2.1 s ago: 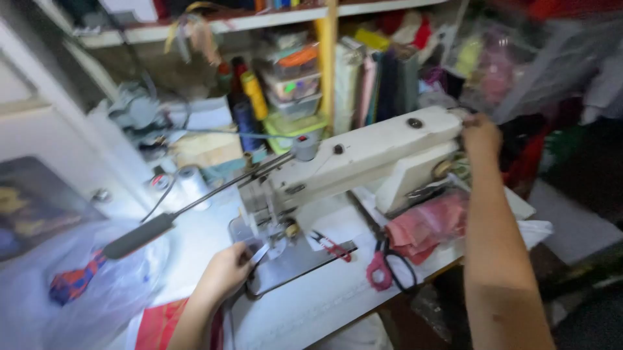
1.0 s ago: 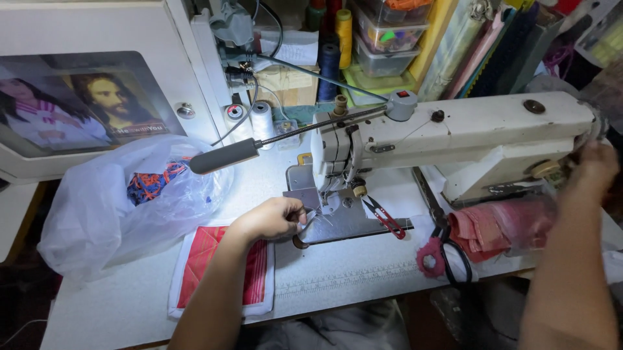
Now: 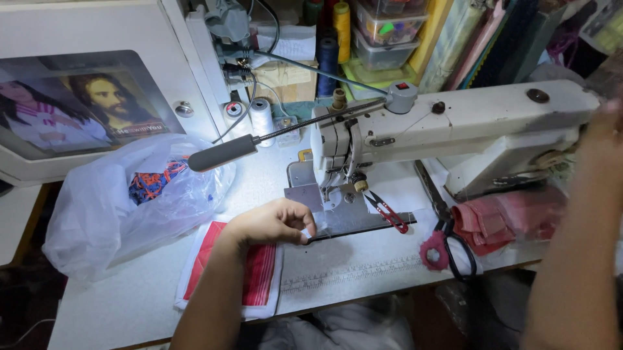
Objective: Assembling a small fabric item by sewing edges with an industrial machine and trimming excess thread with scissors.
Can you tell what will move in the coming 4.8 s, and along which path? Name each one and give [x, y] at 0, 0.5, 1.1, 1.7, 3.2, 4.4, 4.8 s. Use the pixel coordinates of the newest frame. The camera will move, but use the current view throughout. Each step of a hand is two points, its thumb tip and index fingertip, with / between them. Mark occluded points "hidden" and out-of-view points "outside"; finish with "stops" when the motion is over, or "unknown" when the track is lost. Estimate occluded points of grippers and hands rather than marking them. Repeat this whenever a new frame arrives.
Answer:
small red thread snips: [387, 212] [373, 203] [377, 200] [377, 210] [374, 221] [396, 230] [396, 230]
left hand: [306, 241]/[315, 234] [308, 246]/[334, 218] [322, 226]/[326, 206] [313, 242]/[325, 219] [173, 202]/[158, 187] [310, 231]/[312, 224] [314, 217]/[307, 188]
right hand: [590, 118]/[594, 103] [376, 209]/[375, 199] [382, 216]/[377, 206] [382, 214]/[380, 205] [380, 229]/[383, 211] [332, 191]/[337, 184] [329, 200]/[331, 200]

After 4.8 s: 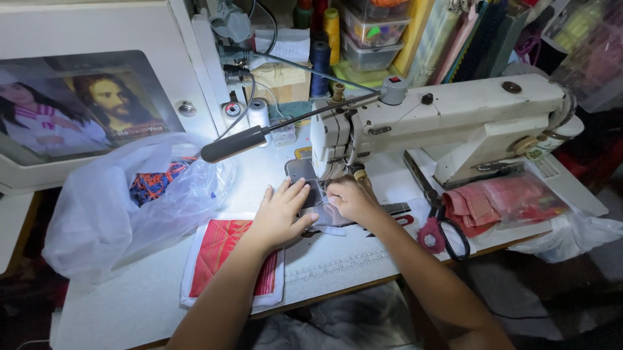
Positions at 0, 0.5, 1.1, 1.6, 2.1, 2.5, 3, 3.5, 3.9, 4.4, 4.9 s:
left hand: [317, 216]/[308, 189] [363, 255]/[347, 222] [314, 174]/[324, 162] [307, 192]/[313, 173] [296, 224]/[305, 204] [317, 184]/[315, 167] [325, 180]/[323, 172] [291, 212]/[295, 192] [278, 167]/[255, 152] [276, 192]/[255, 178] [296, 180]/[279, 167]
right hand: [328, 200]/[330, 200] [374, 193]/[369, 192] [335, 205]/[329, 198] [336, 208]/[326, 202] [335, 207]/[328, 202] [333, 205]/[330, 201] [333, 207]/[329, 201] [337, 201]/[331, 194] [337, 195]/[332, 184] stops

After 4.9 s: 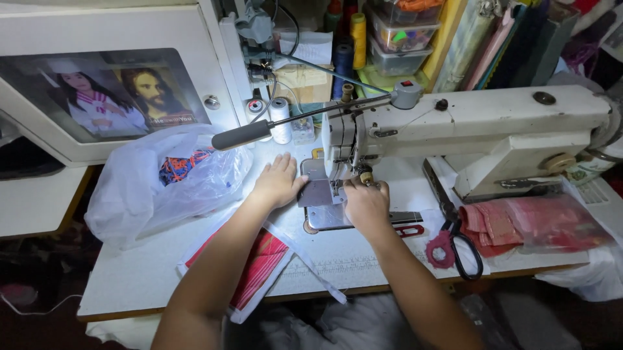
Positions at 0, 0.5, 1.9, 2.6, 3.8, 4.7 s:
red quilted pot holder with white binding: [249, 264] [249, 264] [249, 264] [249, 264] [249, 264] [183, 265]
left hand: [307, 176]/[294, 162] [266, 211]/[255, 187] [238, 236]/[240, 208] [282, 299]/[303, 287] [194, 210]/[197, 218] [224, 269]/[240, 250]
right hand: [350, 199]/[345, 187] [369, 199]/[365, 185] [283, 256]/[269, 239] [281, 327]/[262, 305] [364, 257]/[363, 234] [360, 255]/[356, 238]

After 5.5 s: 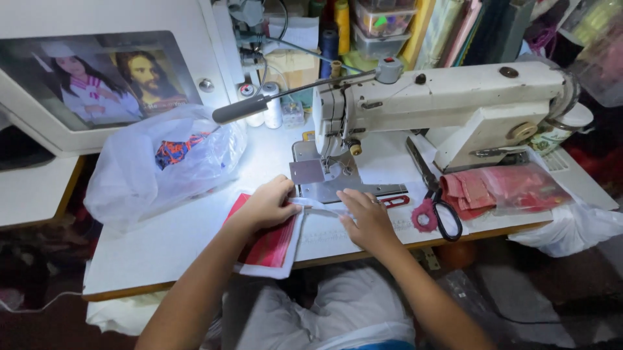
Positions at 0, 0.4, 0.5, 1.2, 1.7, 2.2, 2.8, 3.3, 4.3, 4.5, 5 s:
red quilted pot holder with white binding: [267, 234] [285, 243] [286, 244] [265, 227] [265, 224] [269, 228] [267, 226] [264, 232] stops
left hand: [299, 210]/[292, 198] [306, 196]/[302, 200] [302, 195]/[298, 201] [287, 160]/[293, 163] [286, 167]/[287, 167] [289, 167]/[291, 167] [281, 157]/[282, 157] [287, 165]/[285, 163] [294, 180]/[291, 170] [296, 180]/[291, 171] [294, 180]/[289, 166]
right hand: [344, 216]/[338, 196] [366, 186]/[358, 181] [366, 182]/[357, 175] [302, 155]/[285, 140] [305, 156]/[302, 138] [298, 162]/[297, 168] [305, 158]/[300, 159] [296, 161]/[294, 166] [298, 174]/[296, 182] [297, 177]/[295, 182] [298, 170]/[297, 177]

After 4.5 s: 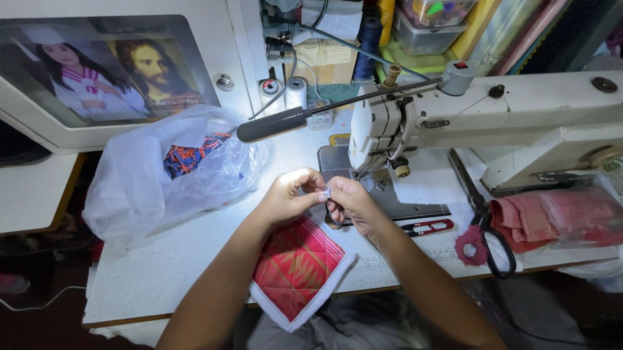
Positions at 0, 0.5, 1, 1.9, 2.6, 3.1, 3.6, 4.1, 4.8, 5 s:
red quilted pot holder with white binding: [297, 267] [299, 267] [299, 268] [298, 266] [295, 262] [311, 253] stops
left hand: [329, 199]/[324, 187] [327, 199]/[322, 182] [330, 198]/[324, 182] [324, 196]/[321, 173] [303, 200]/[299, 181] [323, 199]/[323, 190] [323, 189]/[330, 184] [324, 188]/[325, 190] [328, 201]/[322, 194] [330, 201]/[323, 196]
right hand: [327, 190]/[325, 197] [330, 183]/[328, 191] [326, 190]/[326, 197] [332, 183]/[328, 188] [333, 181]/[329, 190] [333, 185]/[328, 191] [330, 187]/[330, 193] [334, 179]/[330, 183] [328, 192]/[328, 196] [326, 198]/[327, 201]

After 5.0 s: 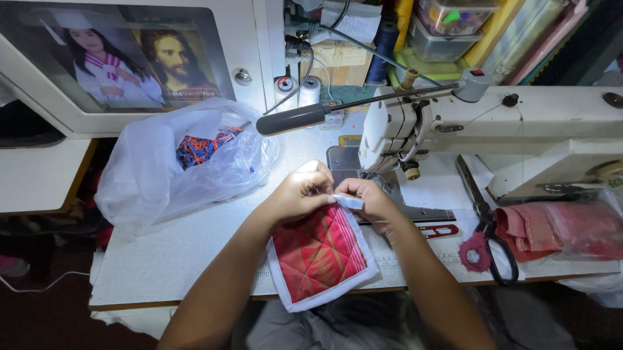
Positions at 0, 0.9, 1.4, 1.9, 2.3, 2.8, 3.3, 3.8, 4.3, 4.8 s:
red quilted pot holder with white binding: [319, 253] [315, 249] [316, 254] [316, 257] [317, 258] [323, 261] [320, 257] [320, 253] [321, 247] [321, 238]
left hand: [337, 200]/[331, 194] [337, 198]/[334, 197] [336, 198]/[333, 204] [336, 200]/[332, 207] [336, 202]/[328, 209] [339, 204]/[335, 209] [340, 202]/[338, 204] [342, 224]/[347, 209] [343, 221]/[347, 205] [344, 215]/[347, 199]
right hand: [333, 197]/[333, 200] [343, 191]/[338, 193] [345, 203]/[340, 189] [361, 196]/[356, 192] [359, 194]/[349, 189] [349, 200]/[349, 203] [357, 207]/[357, 210] [356, 201]/[358, 206] [373, 194]/[368, 194] [370, 209]/[355, 200]

